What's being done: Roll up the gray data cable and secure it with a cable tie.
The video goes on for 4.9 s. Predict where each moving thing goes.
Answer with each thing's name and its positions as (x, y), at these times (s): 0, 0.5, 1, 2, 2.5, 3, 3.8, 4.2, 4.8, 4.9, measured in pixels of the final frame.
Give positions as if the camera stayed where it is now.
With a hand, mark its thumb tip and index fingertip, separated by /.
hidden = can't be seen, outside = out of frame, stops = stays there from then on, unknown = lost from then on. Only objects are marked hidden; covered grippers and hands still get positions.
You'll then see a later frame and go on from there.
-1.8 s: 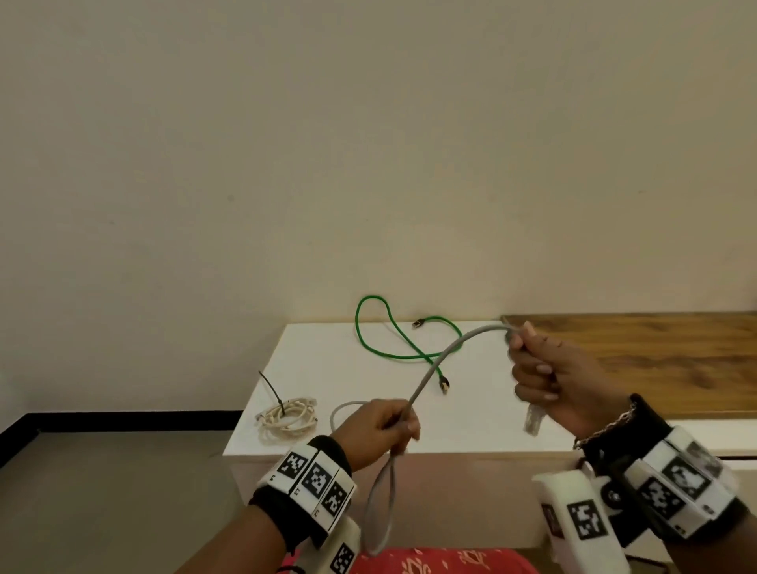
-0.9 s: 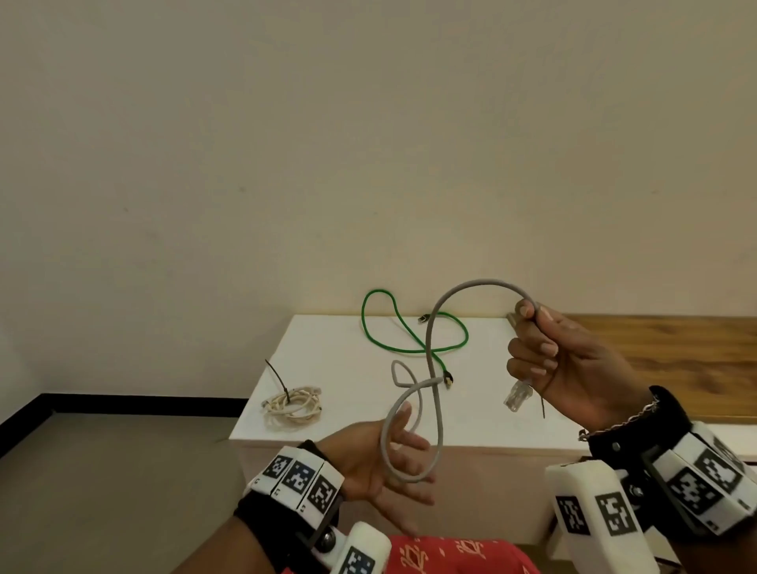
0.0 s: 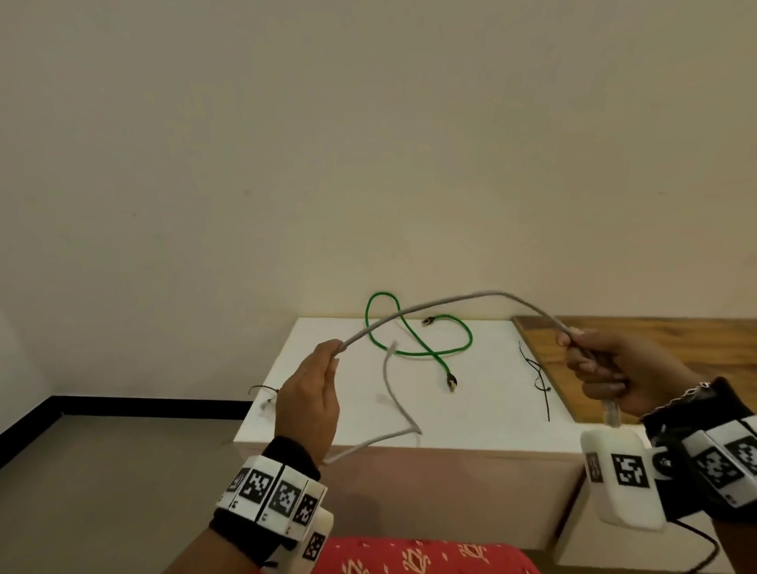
gray data cable: (384, 321) (481, 393) (506, 377) (411, 419) (450, 351) (429, 403) (423, 430) (428, 385) (461, 374) (468, 391)
bundled white cable: (267, 401) (292, 397) stops
left hand: (333, 357)/(343, 343) (379, 509)/(416, 465) (425, 481)/(411, 469) (417, 406)/(415, 374) (399, 436)/(417, 434) (442, 489)/(435, 484) (411, 411)/(409, 420) (389, 400)/(399, 421) (392, 452)/(399, 425) (377, 485)/(404, 462)
right hand: (558, 329)/(558, 341) (530, 321)/(510, 319) (440, 422)/(421, 434) (417, 424)/(411, 432) (560, 298)/(542, 291) (438, 408)/(427, 430) (431, 428)/(440, 463) (491, 344)/(503, 374) (525, 326)/(530, 350) (519, 329)/(521, 353)

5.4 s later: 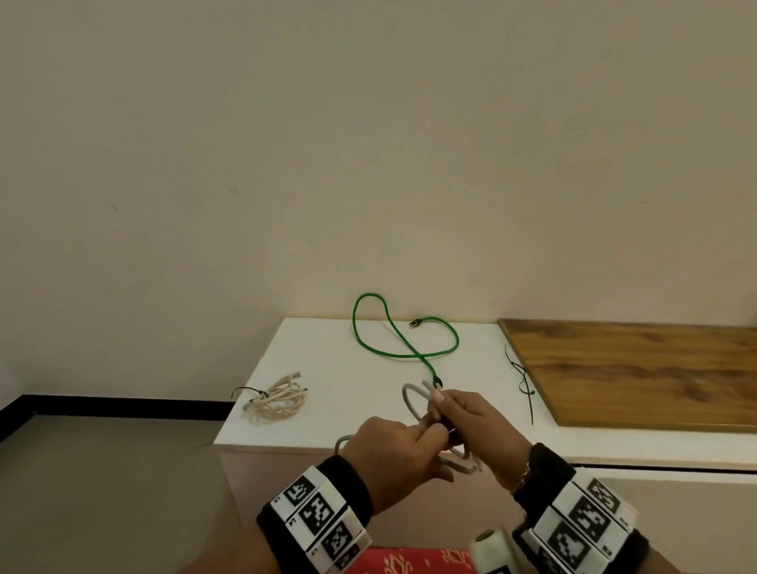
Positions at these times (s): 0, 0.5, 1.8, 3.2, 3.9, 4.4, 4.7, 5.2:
gray data cable: (416, 412) (418, 420) (436, 405) (426, 438) (427, 422) (437, 423) (427, 424) (419, 417)
left hand: (456, 471)/(431, 443) (405, 408)/(395, 409) (461, 476)/(440, 456) (376, 383)/(418, 422) (383, 374)/(408, 388) (391, 385)/(419, 403) (383, 389)/(400, 401) (383, 383)/(397, 397)
right hand: (429, 387)/(432, 423) (425, 392)/(423, 441) (477, 351)/(467, 374) (452, 364)/(449, 398) (440, 377)/(426, 383) (471, 364)/(443, 382) (460, 370)/(428, 385) (479, 376)/(453, 390)

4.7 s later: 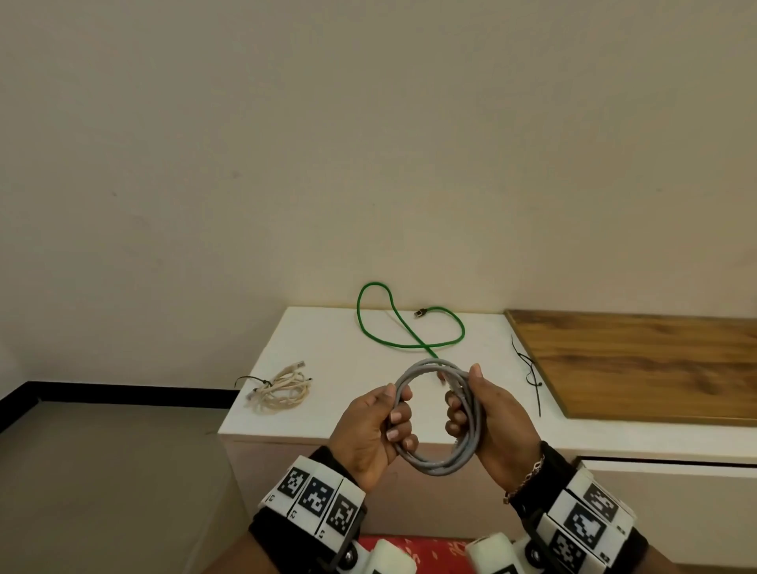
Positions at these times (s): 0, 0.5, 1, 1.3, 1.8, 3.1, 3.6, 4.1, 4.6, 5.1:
gray data cable: (436, 417) (428, 410) (417, 401) (413, 402) (409, 401) (407, 408) (405, 408) (404, 400) (402, 393) (403, 400)
black cable tie: (523, 356) (523, 356) (523, 356) (523, 356) (497, 337) (456, 456) (408, 481) (409, 492) (383, 495) (423, 502)
black cable tie: (536, 387) (536, 387) (536, 387) (520, 373) (496, 352) (507, 389) stops
left hand: (391, 381)/(409, 394) (390, 375)/(405, 389) (387, 371)/(402, 382) (387, 375)/(401, 385) (383, 374)/(398, 385) (387, 374)/(403, 392) (394, 387)/(409, 405) (393, 390)/(405, 407) (382, 384)/(393, 398) (387, 389)/(393, 402)
right hand: (470, 362)/(438, 377) (489, 368)/(462, 382) (545, 374)/(543, 379) (531, 378)/(536, 378) (514, 355)/(515, 359) (425, 397)/(430, 399) (407, 414)/(408, 419) (396, 418)/(399, 425) (383, 422)/(383, 437) (401, 435)/(385, 445)

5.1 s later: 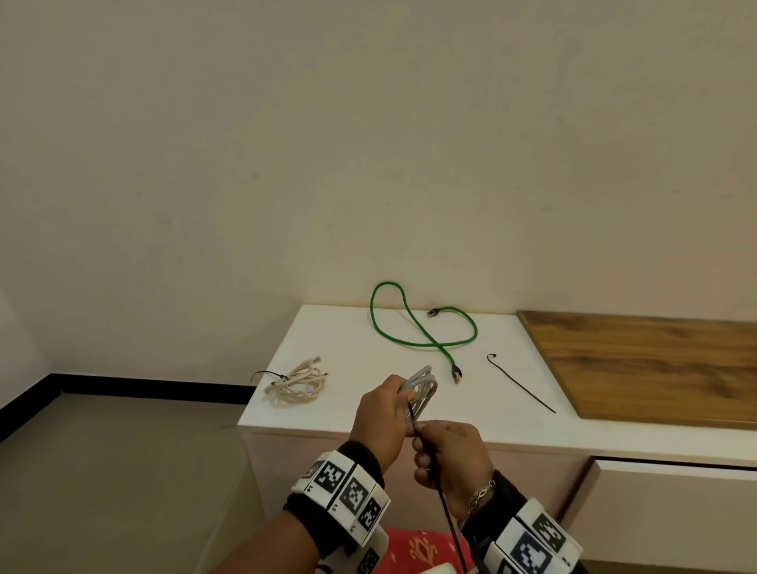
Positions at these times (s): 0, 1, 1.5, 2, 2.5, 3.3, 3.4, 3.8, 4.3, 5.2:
gray data cable: (420, 393) (397, 417) (402, 426) (424, 449) (433, 450) (445, 469) (449, 470) (460, 475) (456, 495) (455, 489)
black cable tie: (440, 491) (443, 475) (413, 428) (459, 478) (453, 486) (466, 491) (467, 491) (462, 472) (482, 397) (473, 360)
left hand: (404, 382)/(410, 395) (388, 381)/(388, 388) (393, 386)/(394, 393) (428, 400)/(430, 405) (437, 405)/(442, 400) (456, 423)/(463, 421) (456, 425)/(463, 424) (468, 434)/(477, 438) (457, 441)/(467, 447) (445, 426)/(457, 433)
right hand: (418, 427)/(402, 436) (416, 419)/(405, 410) (428, 476)/(419, 482) (449, 425)/(451, 432) (449, 427)/(450, 435) (456, 416)/(456, 412) (458, 413)/(454, 417) (471, 401)/(470, 414) (491, 368)/(477, 378) (453, 398)/(455, 408)

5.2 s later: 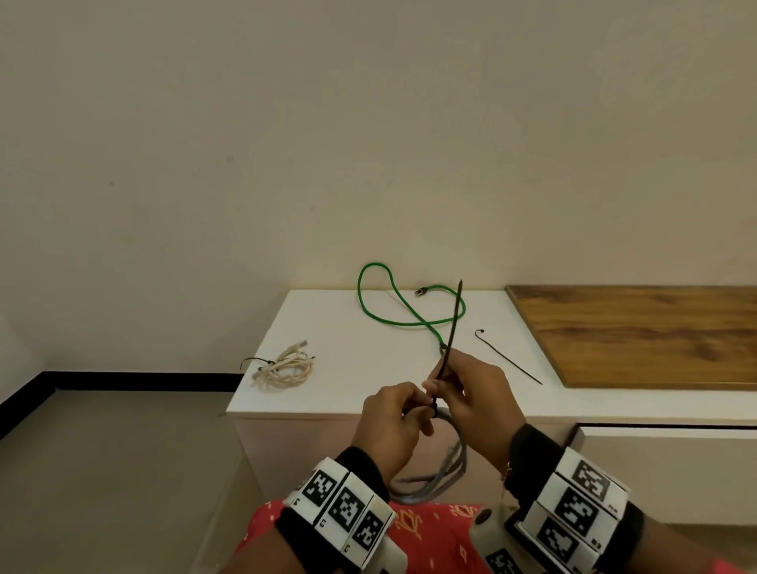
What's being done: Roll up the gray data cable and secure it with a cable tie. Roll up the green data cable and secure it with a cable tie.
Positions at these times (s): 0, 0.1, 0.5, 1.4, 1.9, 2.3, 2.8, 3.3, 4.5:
gray data cable: (433, 462) (430, 471) (400, 415) (365, 371) stops
green data cable: (410, 309) (410, 309) (410, 309) (410, 309) (409, 307) (408, 296) (450, 303) (480, 338) (505, 398)
black cable tie: (452, 335) (441, 338) (369, 347) (323, 342) (320, 335) (327, 339) stops
left hand: (425, 402)/(436, 408) (410, 400)/(425, 410) (381, 368)/(392, 374) (348, 357)/(351, 358) (364, 354)/(358, 336) (373, 353)/(370, 332) (441, 372)/(439, 355) (466, 348)/(454, 334) (441, 451)/(460, 416)
right hand: (431, 374)/(432, 384) (425, 385)/(427, 391) (411, 362)/(411, 351) (391, 368)/(388, 361) (438, 350)/(445, 353) (443, 312)/(445, 308) (506, 264)/(497, 252) (557, 265)/(527, 292) (528, 314)/(510, 299)

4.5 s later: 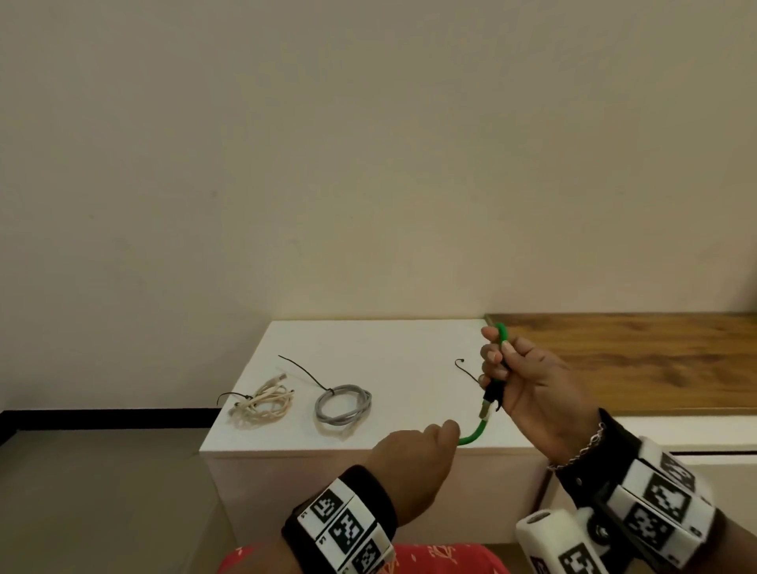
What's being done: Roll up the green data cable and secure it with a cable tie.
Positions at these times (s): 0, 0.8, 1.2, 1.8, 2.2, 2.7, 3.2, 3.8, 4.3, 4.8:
green data cable: (479, 430) (466, 388) (433, 449) (473, 356) (476, 375) (443, 410) (439, 436) (483, 409) (462, 420) (461, 403)
left hand: (418, 487)/(436, 450) (462, 448)/(429, 414) (425, 448)/(420, 442) (369, 435)/(375, 455) (426, 474)/(439, 448) (470, 496)/(443, 462) (438, 428)/(431, 408) (401, 415)/(405, 433) (357, 404)/(356, 405) (349, 416)/(370, 386)
right hand: (497, 346)/(479, 332) (422, 423)/(433, 451) (434, 446)/(461, 476) (493, 332)/(500, 353) (512, 331)/(512, 362) (434, 409)/(436, 442) (418, 440)/(429, 468) (491, 354)/(501, 391) (463, 367)/(474, 407) (476, 343)/(476, 375)

